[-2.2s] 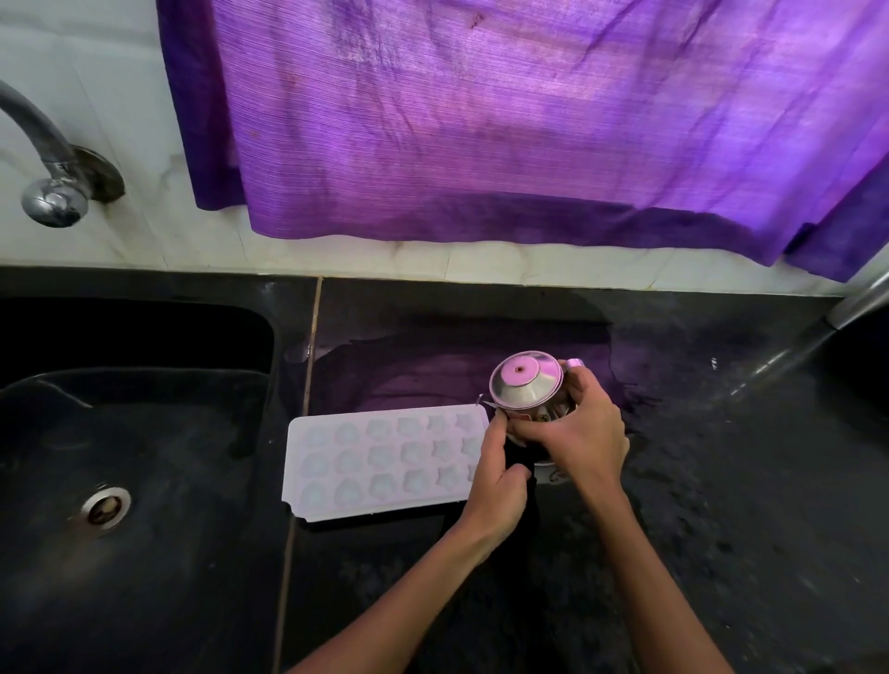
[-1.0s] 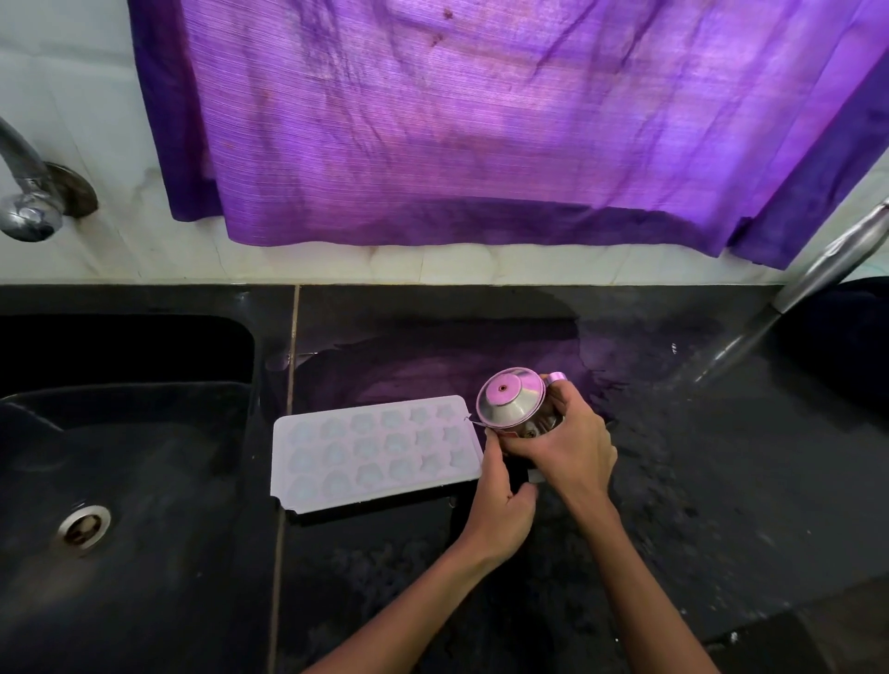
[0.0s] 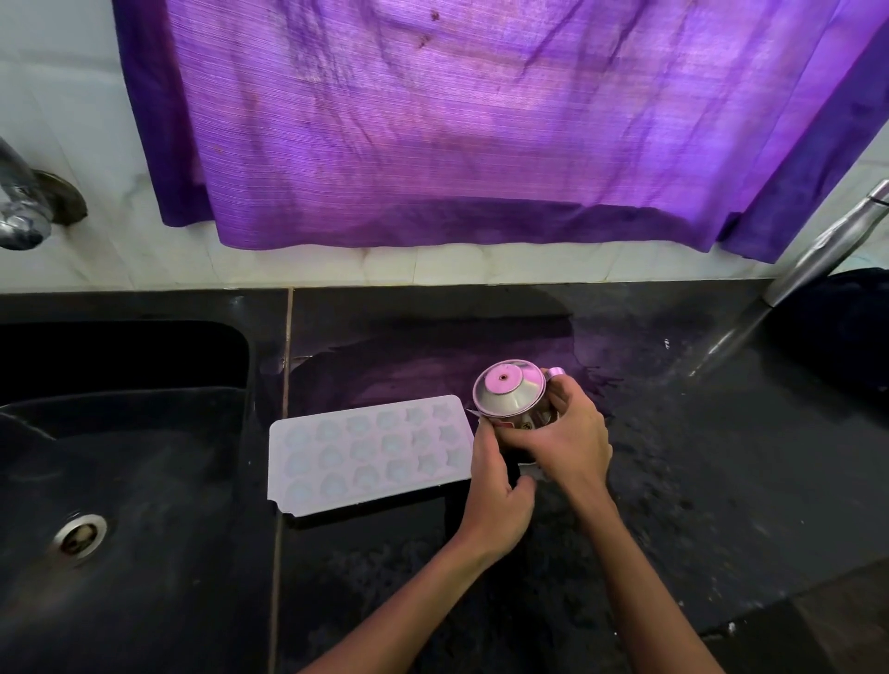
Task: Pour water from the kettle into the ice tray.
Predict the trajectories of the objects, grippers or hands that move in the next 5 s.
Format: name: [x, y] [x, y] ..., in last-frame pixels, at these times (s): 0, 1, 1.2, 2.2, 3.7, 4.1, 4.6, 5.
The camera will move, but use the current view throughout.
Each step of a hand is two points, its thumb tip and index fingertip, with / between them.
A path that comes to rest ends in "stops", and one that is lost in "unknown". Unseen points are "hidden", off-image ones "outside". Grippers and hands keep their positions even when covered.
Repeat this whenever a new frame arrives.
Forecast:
small steel kettle with lid: [515, 397] [520, 436] [521, 436] [521, 422] [478, 382] stops
left hand: [527, 475]/[509, 401] [534, 522]/[495, 444] [536, 522]/[497, 443] [538, 510]/[508, 428] [484, 455]/[469, 407] [479, 442]/[468, 405] [476, 440]/[470, 404] [479, 445]/[471, 397]
right hand: [492, 424]/[532, 384] [493, 463]/[539, 418] [495, 462]/[541, 420] [493, 461]/[540, 407] [456, 413]/[494, 365] [457, 406]/[493, 358] [456, 404]/[494, 356] [459, 407]/[505, 352]

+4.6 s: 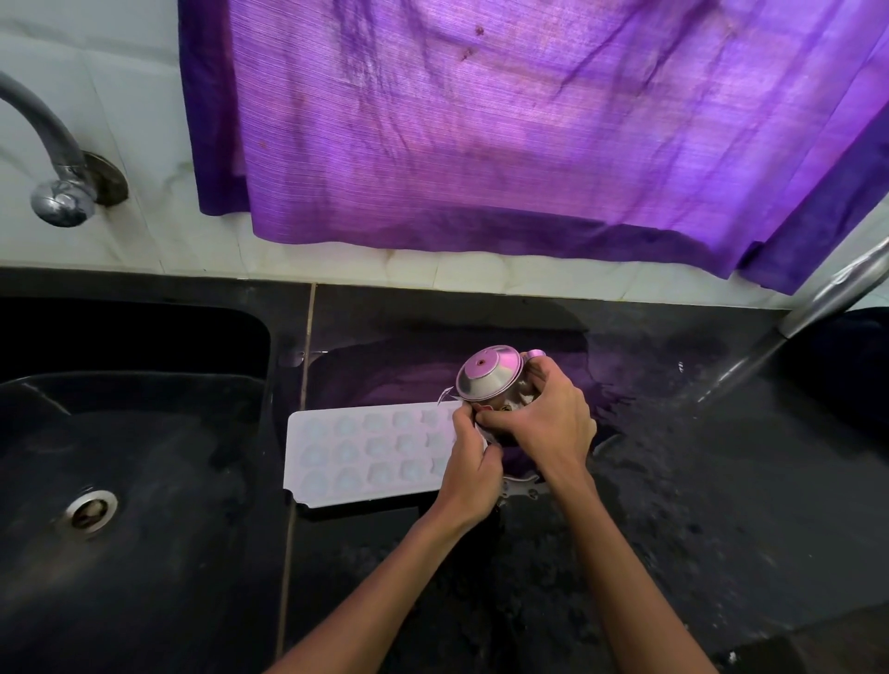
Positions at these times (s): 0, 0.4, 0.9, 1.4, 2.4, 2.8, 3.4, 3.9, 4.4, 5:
small steel kettle with lid: [497, 381] [503, 385] [508, 406] [507, 410] [514, 414] [517, 437] [517, 437] [517, 432] [502, 406] [466, 382]
left hand: [491, 447]/[488, 411] [495, 452]/[489, 404] [510, 482]/[500, 425] [509, 490]/[500, 434] [524, 494]/[510, 426] [525, 518]/[505, 440] [526, 520]/[501, 446] [532, 516]/[514, 435] [532, 490]/[504, 416] [502, 451]/[466, 386]
right hand: [477, 409]/[516, 365] [480, 413]/[527, 361] [489, 441]/[527, 389] [487, 442]/[526, 392] [493, 452]/[538, 396] [495, 472]/[536, 419] [497, 471]/[536, 421] [496, 469]/[537, 413] [482, 445]/[523, 390] [448, 416]/[484, 361]

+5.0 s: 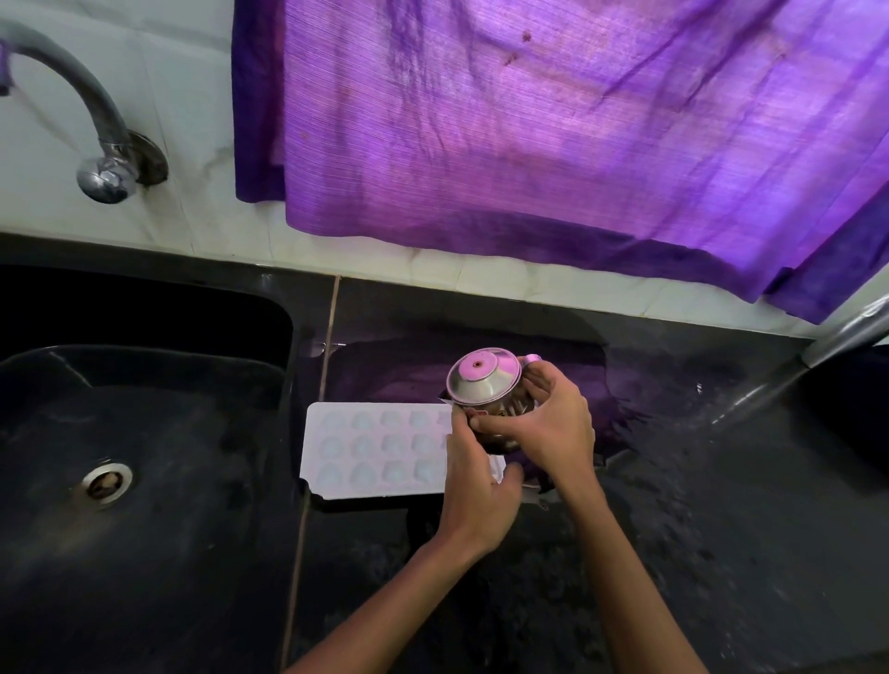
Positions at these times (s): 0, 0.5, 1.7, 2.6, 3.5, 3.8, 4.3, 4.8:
small steel kettle with lid: [490, 388] [488, 385] [493, 380] [495, 411] [495, 410] [501, 410] [502, 425] [499, 443]
left hand: [522, 460]/[491, 392] [509, 455]/[478, 391] [503, 444]/[486, 389] [511, 486]/[482, 414] [513, 483]/[484, 414] [518, 482]/[494, 409] [521, 504]/[491, 420] [523, 525]/[484, 440]
right hand: [471, 421]/[510, 368] [469, 416]/[506, 364] [476, 411]/[513, 357] [476, 448]/[515, 393] [476, 447]/[514, 394] [480, 444]/[522, 387] [482, 463]/[523, 412] [481, 484]/[521, 426]

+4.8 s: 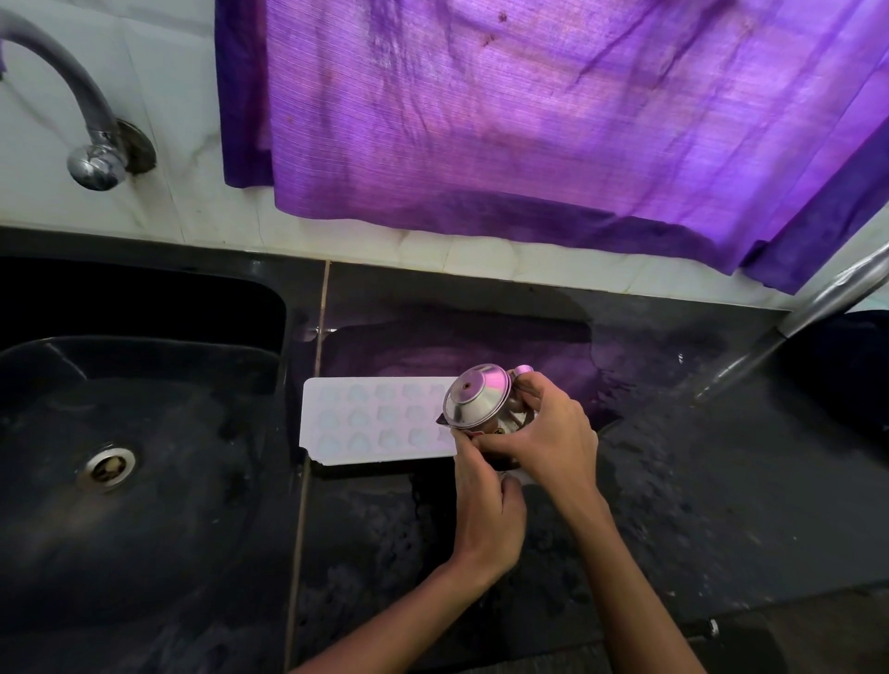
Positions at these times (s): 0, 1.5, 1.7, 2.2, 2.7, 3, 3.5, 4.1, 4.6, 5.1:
small steel kettle with lid: [486, 403] [484, 374] [468, 362] [453, 354] [449, 352] [450, 349] [454, 350] [451, 379] [449, 373] [452, 369]
left hand: [511, 477]/[472, 400] [491, 445]/[458, 372] [474, 431]/[443, 368] [458, 418]/[440, 368] [460, 417]/[440, 366] [461, 415]/[442, 365] [468, 415]/[437, 353] [471, 447]/[435, 379] [471, 441]/[437, 377] [474, 438]/[439, 374]
right hand: [470, 440]/[506, 387] [466, 403]/[505, 346] [449, 389]/[484, 339] [437, 381]/[467, 333] [435, 379]/[464, 329] [435, 377]/[465, 324] [437, 380]/[473, 329] [434, 413]/[463, 359] [433, 407]/[461, 354] [436, 401]/[464, 342]

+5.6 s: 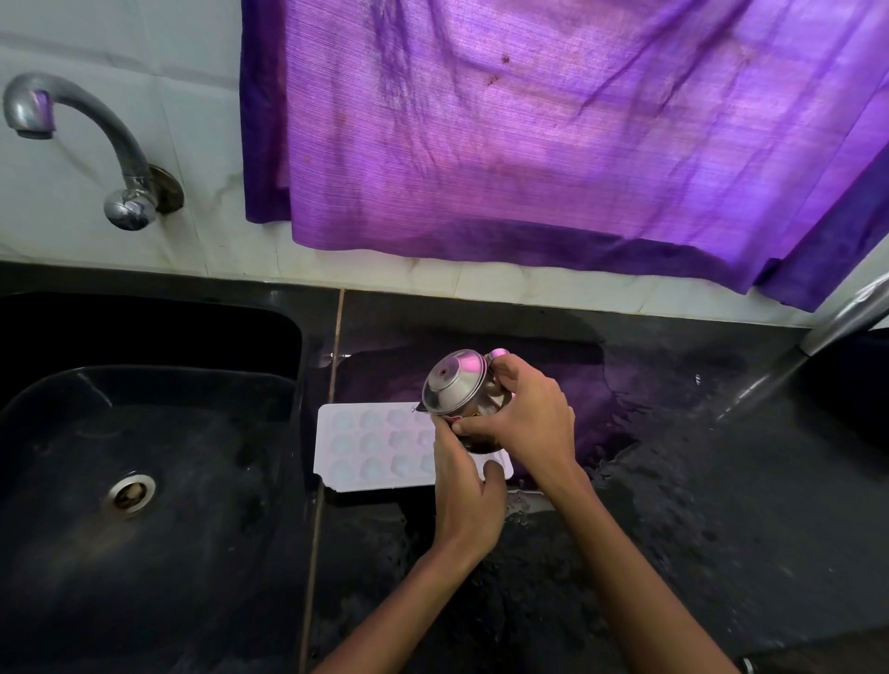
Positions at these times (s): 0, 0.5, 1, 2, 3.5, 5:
small steel kettle with lid: [465, 392] [467, 412] [461, 423] [465, 410] [428, 379] [429, 394]
left hand: [491, 461]/[459, 393] [505, 489]/[465, 417] [502, 488]/[452, 426] [494, 485]/[445, 410] [446, 441]/[414, 389] [454, 464]/[405, 399]
right hand: [450, 425]/[481, 373] [453, 452]/[487, 395] [445, 461]/[476, 402] [452, 450]/[483, 386] [410, 409]/[439, 353] [413, 427]/[443, 372]

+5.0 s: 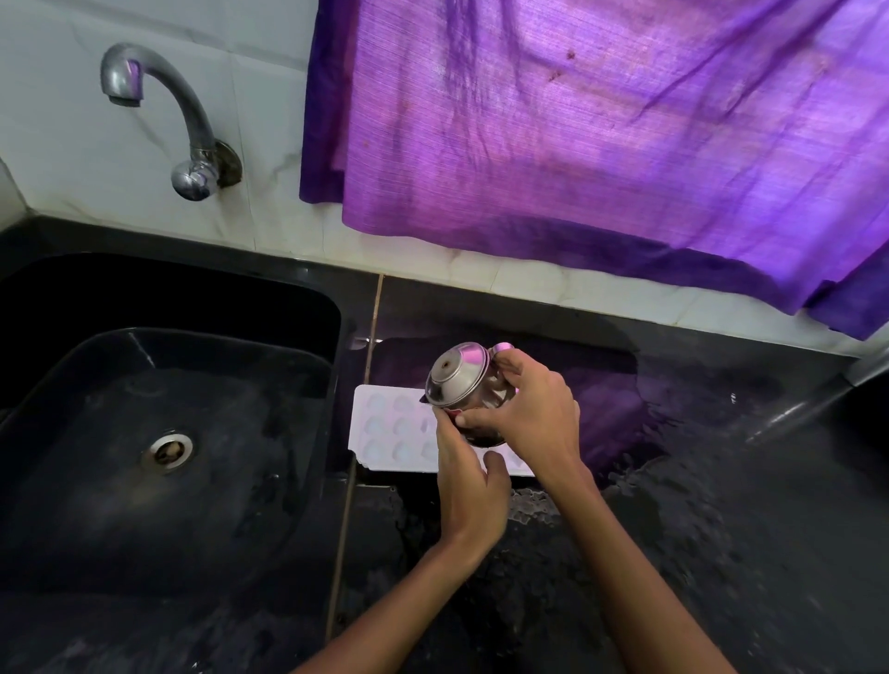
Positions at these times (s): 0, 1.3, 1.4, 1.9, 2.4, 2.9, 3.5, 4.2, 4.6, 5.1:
small steel kettle with lid: [469, 384] [470, 380] [470, 380] [473, 400] [467, 415] [469, 412] [473, 383] [436, 368] [434, 361] [433, 358]
left hand: [488, 455]/[445, 387] [489, 449]/[453, 385] [490, 449]/[454, 382] [501, 477]/[463, 401] [507, 481]/[449, 421] [507, 479]/[452, 417] [497, 458]/[445, 384] [458, 428]/[425, 379] [459, 424]/[426, 376] [461, 418]/[428, 372]
right hand: [453, 414]/[486, 363] [453, 412]/[484, 358] [452, 412]/[485, 361] [458, 439]/[490, 380] [453, 451]/[481, 391] [454, 447]/[483, 384] [453, 420]/[492, 355] [421, 397]/[448, 346] [419, 390]/[446, 337] [420, 386]/[446, 331]

